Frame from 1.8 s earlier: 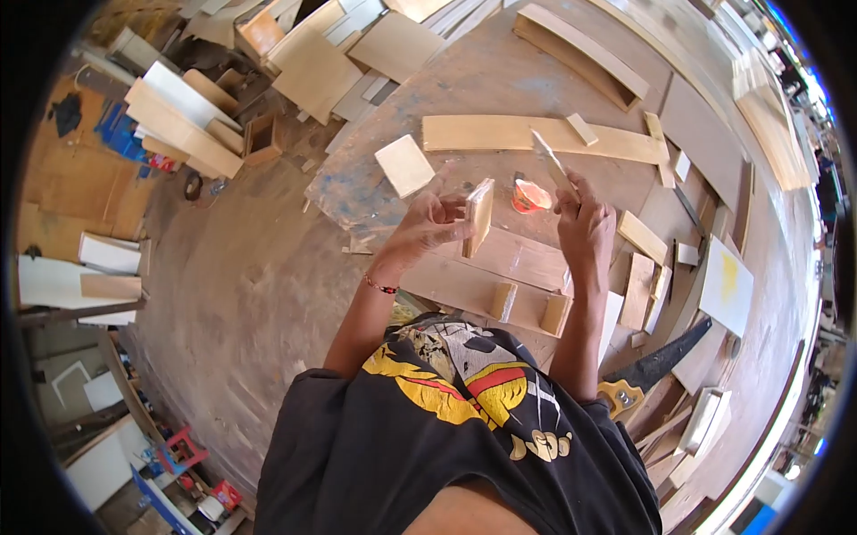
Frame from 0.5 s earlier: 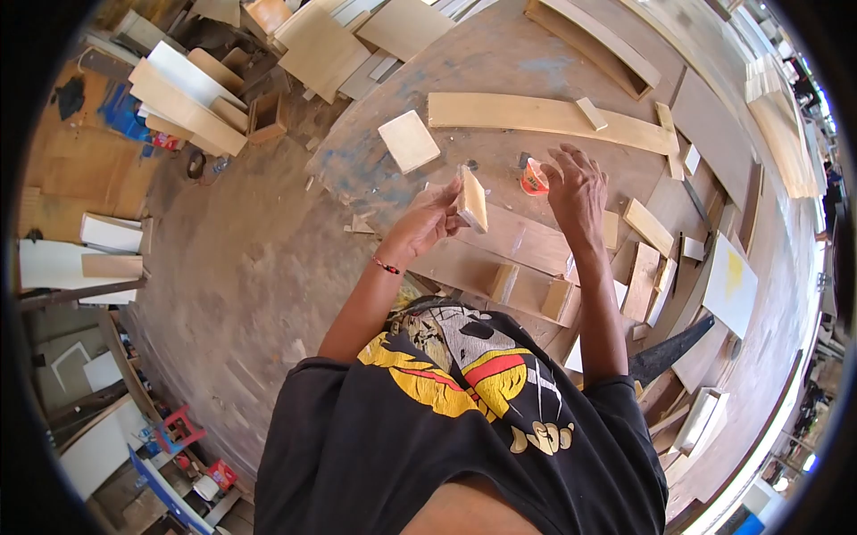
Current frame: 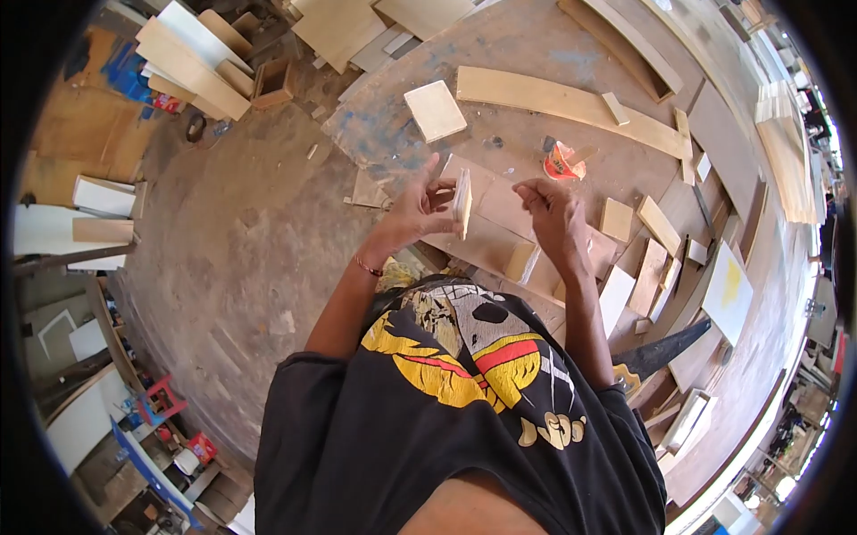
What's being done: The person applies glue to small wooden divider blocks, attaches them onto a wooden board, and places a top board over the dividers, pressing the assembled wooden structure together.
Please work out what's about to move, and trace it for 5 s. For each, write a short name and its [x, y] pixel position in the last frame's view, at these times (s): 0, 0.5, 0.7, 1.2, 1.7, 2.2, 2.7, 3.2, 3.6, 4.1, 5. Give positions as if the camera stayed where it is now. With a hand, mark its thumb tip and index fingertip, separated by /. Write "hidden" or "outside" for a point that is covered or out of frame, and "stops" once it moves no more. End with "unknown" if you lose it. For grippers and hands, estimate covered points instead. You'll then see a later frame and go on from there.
small wooden divider block: [462, 203] [455, 223] [458, 227] stops
left hand: [459, 228]/[435, 159] [452, 255]/[442, 172] [451, 259]/[446, 176] [452, 257]/[452, 176] [457, 255]/[451, 177] [454, 257]/[440, 174] [454, 253]/[445, 175] [456, 257]/[448, 179] [456, 253]/[449, 179] [450, 251]/[445, 178] [457, 257]/[441, 183]
right hand: [524, 193]/[520, 184] [461, 289]/[478, 247] [456, 285]/[479, 245] [456, 278]/[486, 242] [450, 259]/[500, 213] [451, 253]/[493, 201] [445, 256]/[494, 202] [444, 254]/[495, 202] [449, 254]/[492, 199] [447, 254]/[492, 200] [455, 251]/[493, 203]

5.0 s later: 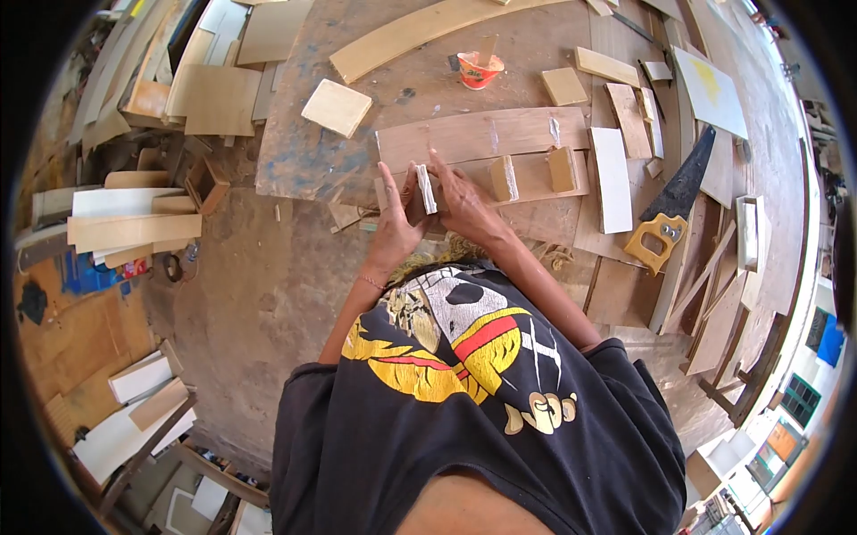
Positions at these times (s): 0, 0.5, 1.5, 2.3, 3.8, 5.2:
left hand: [439, 217]/[378, 164] [437, 220]/[376, 162] [417, 211]/[389, 166] [413, 208]/[388, 165] [374, 174]/[398, 192] [446, 219]/[398, 151]
right hand: [436, 212]/[436, 148] [435, 211]/[442, 145] [430, 220]/[444, 141] [431, 220]/[448, 140] [433, 218]/[458, 133] [441, 220]/[451, 145]

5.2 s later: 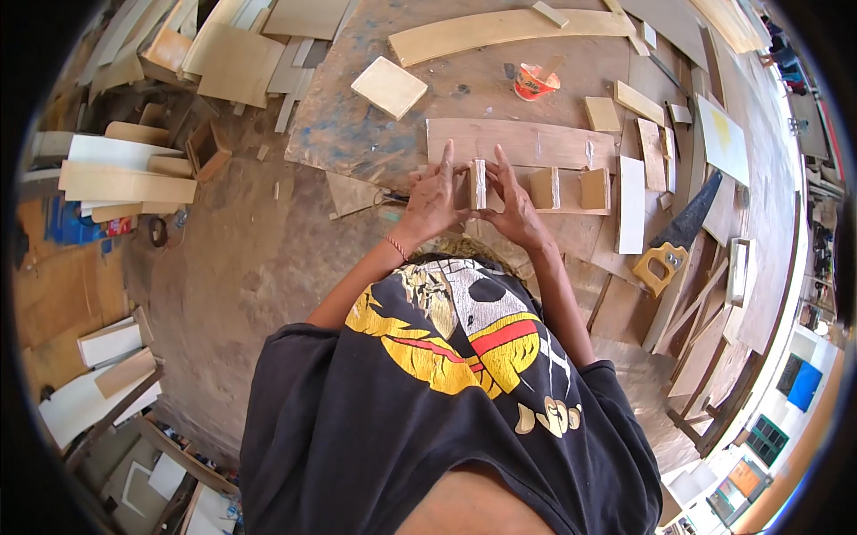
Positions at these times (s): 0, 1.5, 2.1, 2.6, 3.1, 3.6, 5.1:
left hand: [477, 218]/[446, 141] [508, 234]/[516, 205] [521, 217]/[518, 181] [517, 213]/[513, 181] [520, 217]/[516, 180] [524, 215]/[517, 177] [561, 232]/[566, 182]
right hand: [473, 217]/[498, 146] [544, 225]/[571, 166] [532, 214]/[555, 158] [532, 214]/[554, 160] [533, 211]/[554, 160] [536, 223]/[565, 166] [580, 216]/[603, 159]

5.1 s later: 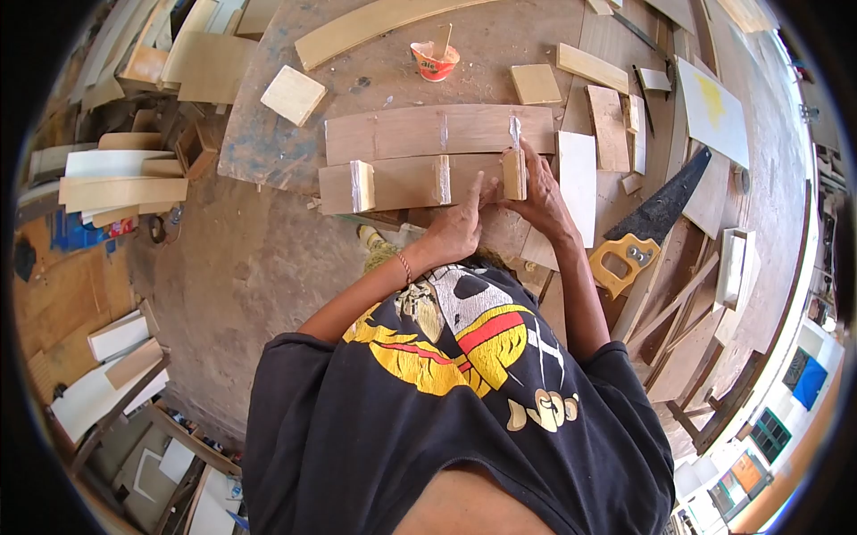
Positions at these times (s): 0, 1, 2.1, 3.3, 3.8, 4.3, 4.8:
long thin plywood board: [441, 130] [441, 130] [426, 113] [437, 206] [435, 184] stops
left hand: [477, 225]/[477, 169] [449, 211]/[470, 176] [292, 114]/[291, 113] [302, 231]/[292, 211] [312, 205]/[296, 189] [312, 203]/[298, 189] [283, 183]/[302, 181]
right hand: [502, 206]/[524, 139] [553, 172]/[548, 143] [557, 98]/[556, 96] [576, 203]/[579, 189] [570, 179]/[573, 170] [566, 177]/[571, 167] [600, 160]/[563, 162]

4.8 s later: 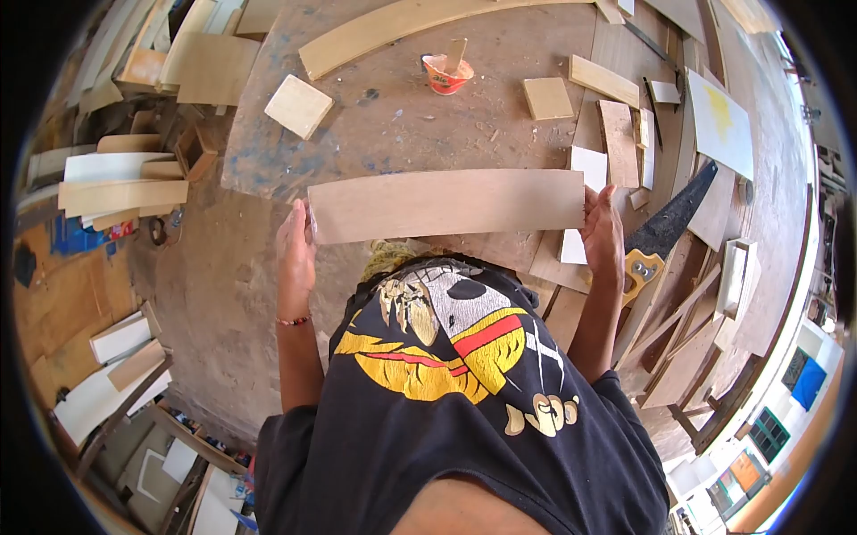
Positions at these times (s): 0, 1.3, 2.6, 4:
long thin plywood board: [450, 202] [440, 204] [442, 201] [452, 152]
left hand: [296, 203]/[314, 198] [306, 186]/[332, 194] [320, 224]/[321, 218] [320, 141]/[324, 133]
right hand: [614, 184]/[576, 181] [598, 178]/[559, 184] [621, 172]/[564, 184] [580, 124]/[576, 127]

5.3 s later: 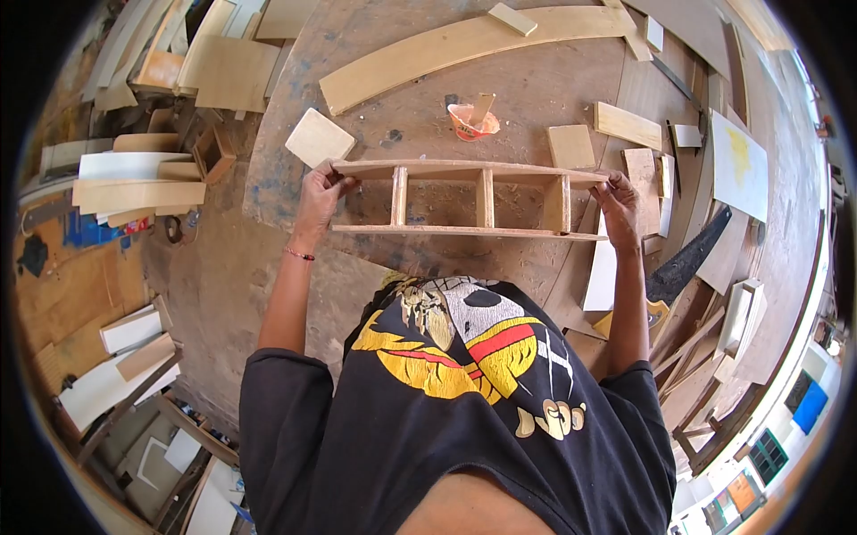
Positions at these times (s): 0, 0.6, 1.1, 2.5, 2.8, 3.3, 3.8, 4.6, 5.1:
small wooden divider block: [399, 197] [397, 203] [398, 212] stops
small wooden divider block: [485, 198] [481, 206] [479, 214] [477, 214] [477, 214] [477, 214] [477, 214] [479, 218] [477, 210]
small wooden divider block: [557, 203] [551, 211] stops
long thin plywood board: [471, 231] [469, 242] [467, 253] [456, 248] [459, 247] [457, 246] [462, 241] [472, 251] [467, 243]
left hand: [351, 179]/[354, 169] [339, 190]/[351, 175] [343, 189]/[350, 181] [326, 210]/[326, 186] [320, 233]/[338, 209] [353, 242]/[345, 216] [323, 237]/[326, 206] [311, 226]/[337, 184] unknown
right hand: [601, 182]/[599, 177] [595, 190]/[591, 182] [596, 202]/[600, 175] [586, 260]/[580, 250] [584, 255]/[579, 243] [584, 252]/[578, 239] [576, 255]/[587, 227] [623, 251]/[599, 190] [626, 249]/[602, 188]

